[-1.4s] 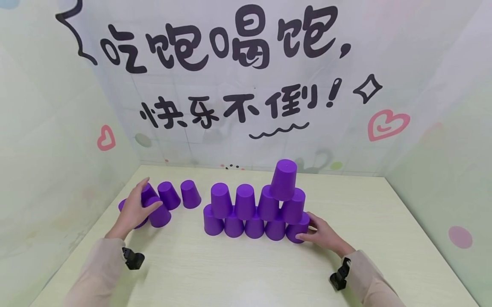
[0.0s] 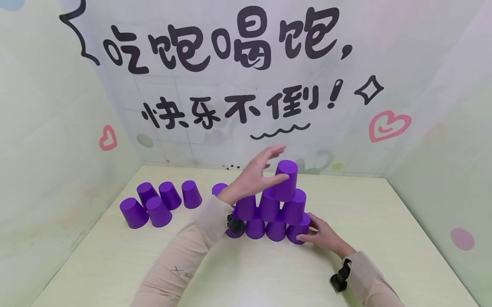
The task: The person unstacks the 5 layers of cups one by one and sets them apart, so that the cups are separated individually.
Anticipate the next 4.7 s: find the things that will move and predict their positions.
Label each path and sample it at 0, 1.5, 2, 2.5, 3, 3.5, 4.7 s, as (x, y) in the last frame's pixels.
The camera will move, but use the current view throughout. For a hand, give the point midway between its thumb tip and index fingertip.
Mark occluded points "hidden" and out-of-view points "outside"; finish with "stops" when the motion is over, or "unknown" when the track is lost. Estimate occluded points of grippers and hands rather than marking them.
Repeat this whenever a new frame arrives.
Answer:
purple plastic cup: (285, 181) (269, 163) (215, 157) (182, 182) (184, 200) (184, 208) (183, 209)
left hand: (287, 160) (276, 152) (217, 148) (182, 173) (184, 191) (185, 201) (183, 199)

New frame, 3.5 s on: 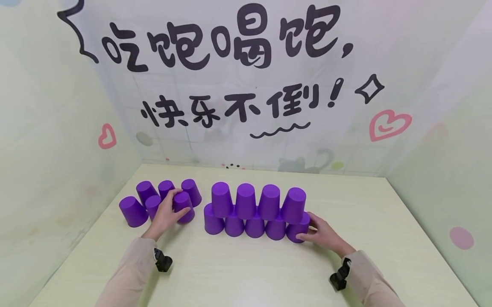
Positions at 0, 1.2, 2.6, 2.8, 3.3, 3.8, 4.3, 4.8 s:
purple plastic cup: (222, 200) (222, 200) (222, 200) (222, 200) (222, 200) (219, 196) (180, 188) (126, 199)
left hand: (185, 200) (182, 198) (226, 191) (227, 192) (226, 193) (221, 188) (179, 179) (122, 189)

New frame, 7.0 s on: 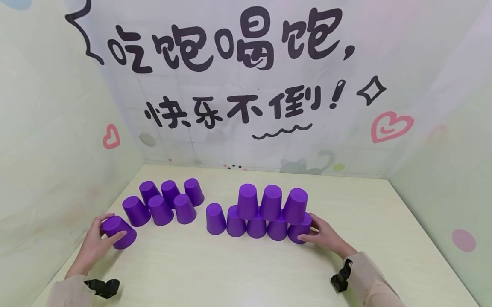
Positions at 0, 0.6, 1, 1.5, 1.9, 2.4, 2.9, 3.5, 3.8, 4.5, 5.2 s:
purple plastic cup: (248, 201) (248, 201) (248, 201) (248, 201) (248, 201) (248, 201) (248, 201) (248, 201) (241, 197) (182, 192) (140, 219)
left hand: (117, 223) (114, 218) (124, 192) (193, 175) (238, 185) (252, 193) (253, 195) (252, 194) (245, 189) (181, 185) (135, 212)

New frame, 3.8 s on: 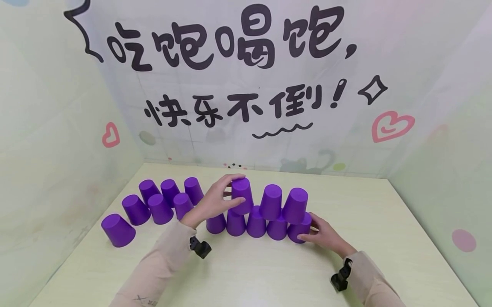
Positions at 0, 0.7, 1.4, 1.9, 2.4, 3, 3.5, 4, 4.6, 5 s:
purple plastic cup: (241, 196) (183, 192) (139, 218) (145, 228) stops
left hand: (245, 188) (181, 185) (134, 211) (141, 221) (142, 222) (144, 220) (156, 193) (220, 178) (275, 190) (279, 194)

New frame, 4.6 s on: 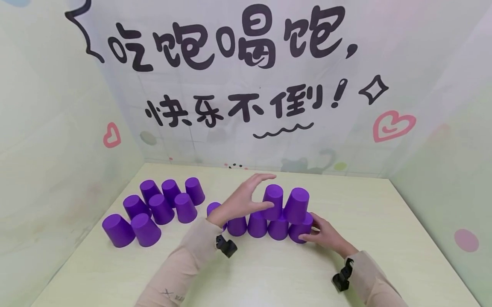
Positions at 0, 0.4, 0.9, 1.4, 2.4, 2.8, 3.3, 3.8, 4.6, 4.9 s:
purple plastic cup: (273, 202) (273, 202) (273, 203) (268, 195) (201, 190) (181, 202) (172, 209) (172, 223) stops
left hand: (276, 190) (281, 194) (280, 195) (276, 187) (206, 182) (181, 192) (172, 201) (172, 214) stops

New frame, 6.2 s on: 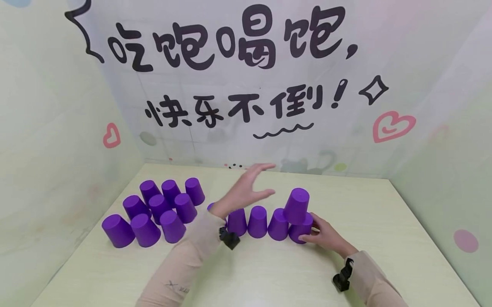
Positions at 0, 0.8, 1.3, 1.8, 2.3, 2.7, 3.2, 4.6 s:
purple plastic cup: (297, 206) (297, 206) (297, 207) (290, 196) (257, 180) (223, 176) (212, 185) (215, 193)
left hand: (275, 179) (306, 200) (305, 200) (298, 188) (264, 174) (228, 169) (215, 177) (217, 188)

